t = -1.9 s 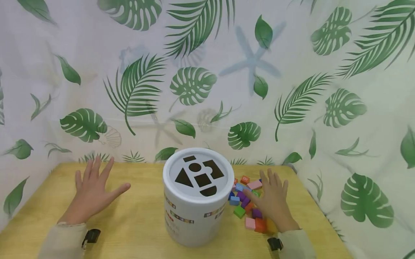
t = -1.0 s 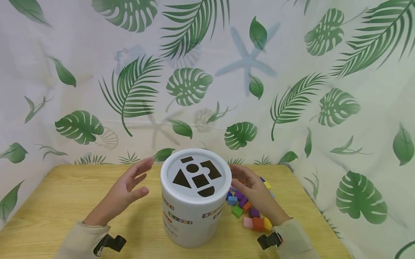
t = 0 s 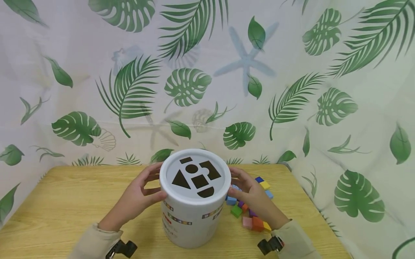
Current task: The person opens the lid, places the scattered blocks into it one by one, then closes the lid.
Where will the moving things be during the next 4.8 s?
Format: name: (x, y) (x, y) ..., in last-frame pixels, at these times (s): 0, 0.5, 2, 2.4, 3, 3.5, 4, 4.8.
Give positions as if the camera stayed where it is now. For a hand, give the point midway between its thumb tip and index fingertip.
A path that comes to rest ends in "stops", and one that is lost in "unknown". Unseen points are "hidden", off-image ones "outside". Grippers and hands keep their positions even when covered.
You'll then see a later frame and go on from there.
white toy bucket: (193, 205) (188, 203) (106, 200) (96, 205) (96, 207) stops
white shape-sorter lid: (195, 176) (189, 172) (100, 170) (92, 175) stops
left hand: (177, 173) (171, 170) (86, 170) (80, 172) (79, 175) (86, 181) (88, 179) (92, 180)
right hand: (230, 173) (225, 170) (150, 168) (140, 171) (143, 175) (148, 176) (134, 180) (134, 186)

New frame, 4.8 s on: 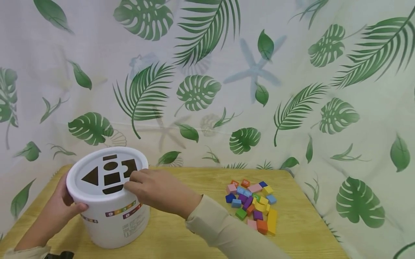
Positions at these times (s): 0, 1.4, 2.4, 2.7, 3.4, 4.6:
right hand: (147, 185) (146, 189) (144, 189) (140, 190) (139, 190) (145, 184)

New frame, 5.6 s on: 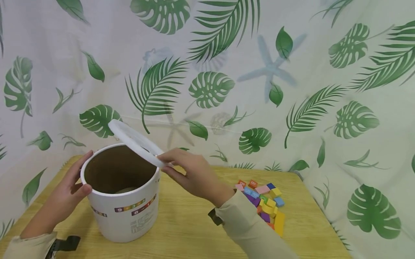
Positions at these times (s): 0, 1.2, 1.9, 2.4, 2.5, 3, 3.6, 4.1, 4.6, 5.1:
white shape-sorter lid: (137, 144) (234, 159) (283, 164) (301, 175) (303, 176) (296, 184) (290, 188) stops
right hand: (172, 163) (253, 161) (298, 169) (315, 179) (316, 180) (312, 189) (299, 201) (300, 191) (289, 183) (276, 187)

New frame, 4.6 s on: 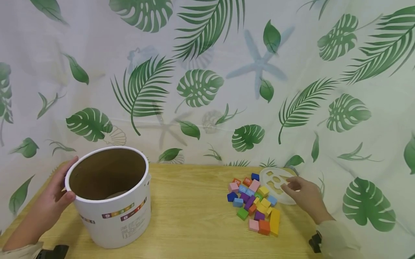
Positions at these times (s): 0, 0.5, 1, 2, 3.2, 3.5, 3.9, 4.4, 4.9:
white toy bucket: (111, 201) (115, 199) (116, 200) (119, 200) stops
yellow cube block: (263, 191) (263, 191) (263, 191) (264, 179) (203, 168) (176, 162) (151, 164) (125, 164) (120, 174)
right hand: (283, 179) (271, 184) (267, 187) (268, 175) (215, 164) (193, 161) (167, 164) (143, 163) (139, 170)

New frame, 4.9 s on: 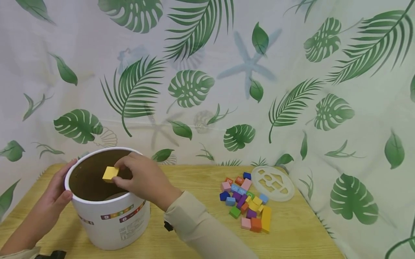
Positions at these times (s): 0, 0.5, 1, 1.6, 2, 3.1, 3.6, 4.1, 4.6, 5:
yellow arch block: (254, 205) (254, 205) (254, 205) (254, 205) (254, 205) (254, 205) (254, 206) (255, 207) (253, 203) (247, 195)
right hand: (130, 171) (130, 172) (131, 171) (137, 174) (161, 177) (251, 194) (253, 194) (255, 194) (259, 191) (256, 184)

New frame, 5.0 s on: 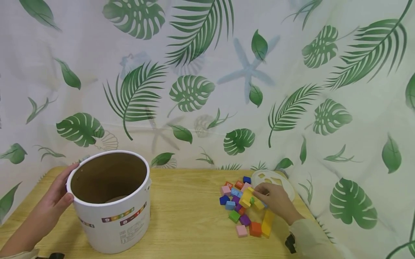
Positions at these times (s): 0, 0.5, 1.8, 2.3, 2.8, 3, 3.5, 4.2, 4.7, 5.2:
yellow arch block: (246, 198) (228, 184) (157, 166) (124, 177) (125, 185) (125, 186) (117, 198) stops
right hand: (255, 188) (239, 178) (179, 160) (148, 165) (141, 173) (140, 173) (141, 172) (141, 170) (179, 164) (238, 191)

